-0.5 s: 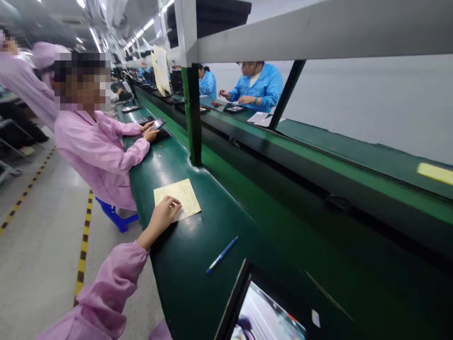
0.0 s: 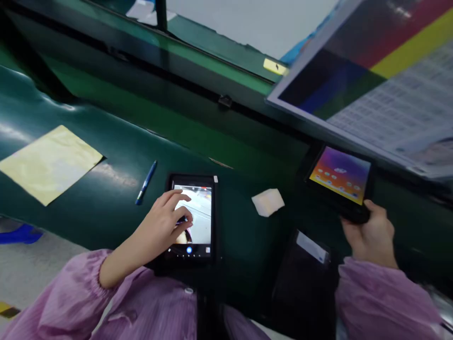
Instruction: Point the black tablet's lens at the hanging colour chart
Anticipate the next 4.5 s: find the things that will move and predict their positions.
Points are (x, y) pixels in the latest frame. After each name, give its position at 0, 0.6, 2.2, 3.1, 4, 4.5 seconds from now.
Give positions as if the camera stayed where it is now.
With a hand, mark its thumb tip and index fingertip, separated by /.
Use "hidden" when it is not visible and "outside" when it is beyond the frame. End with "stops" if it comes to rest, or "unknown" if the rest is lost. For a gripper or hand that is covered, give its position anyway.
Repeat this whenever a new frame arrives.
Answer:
black tablet: (340, 177) (280, 227) (220, 206) stops
blue pen: (147, 182) (149, 177) (166, 230) (187, 215) stops
black foam tray: (335, 183) (277, 232) (220, 205) stops
left hand: (189, 219)/(189, 222) (149, 183)/(137, 170) (148, 253)/(149, 253) (103, 201)/(98, 221) (116, 196)/(105, 211) (116, 192)/(103, 213)
right hand: (359, 200)/(367, 201) (307, 261)/(306, 244) (177, 210)/(159, 215) (171, 206)/(180, 215) stops

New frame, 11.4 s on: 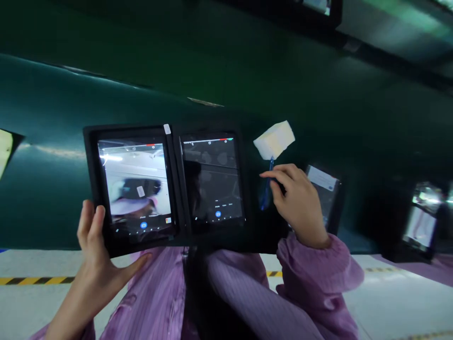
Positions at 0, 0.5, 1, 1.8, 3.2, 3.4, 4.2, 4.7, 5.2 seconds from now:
black tablet in tray with small white sticker: (136, 187) (155, 99) outside outside hidden hidden hidden hidden hidden
blue pen: (268, 184) (274, 168) (274, 168) (274, 168) hidden hidden hidden hidden hidden
black foam tray: (213, 183) (216, 185) (240, 196) hidden hidden hidden hidden hidden hidden
right hand: (276, 179)/(263, 176) (256, 181)/(252, 167) (264, 186)/(256, 167) (263, 170)/(239, 162) unknown

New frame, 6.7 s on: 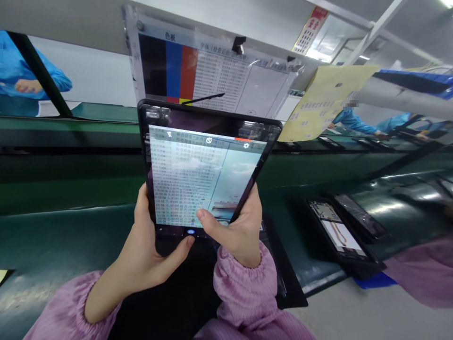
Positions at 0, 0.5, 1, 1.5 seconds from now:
left hand: (188, 232)/(147, 179) (183, 234)/(171, 185) (177, 232)/(176, 188) (173, 234)/(153, 180)

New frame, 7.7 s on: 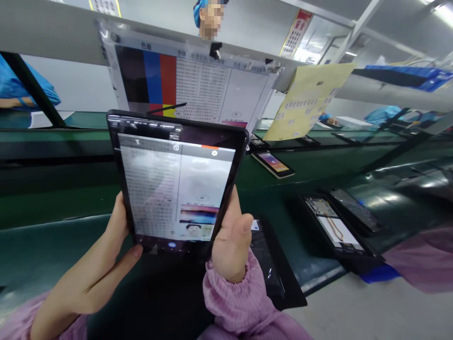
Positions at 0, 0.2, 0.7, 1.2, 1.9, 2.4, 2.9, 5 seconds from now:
black tablet: (177, 187) (180, 185) (188, 182) (171, 200) (160, 271) (159, 268) (159, 268) (156, 288)
white foam block: hidden hidden hidden hidden (200, 211) (192, 207) (180, 214) (152, 236)
left hand: (138, 245)/(122, 192) (138, 244)/(121, 194) (138, 242)/(121, 190) (119, 230)/(128, 203) (132, 277)/(138, 266) unknown
right hand: (247, 212)/(201, 172) (249, 211)/(206, 168) (251, 211)/(225, 164) (226, 196)/(197, 175) (199, 216)/(209, 203) (189, 215)/(201, 200) (184, 220)/(183, 210) (157, 249)/(157, 235)

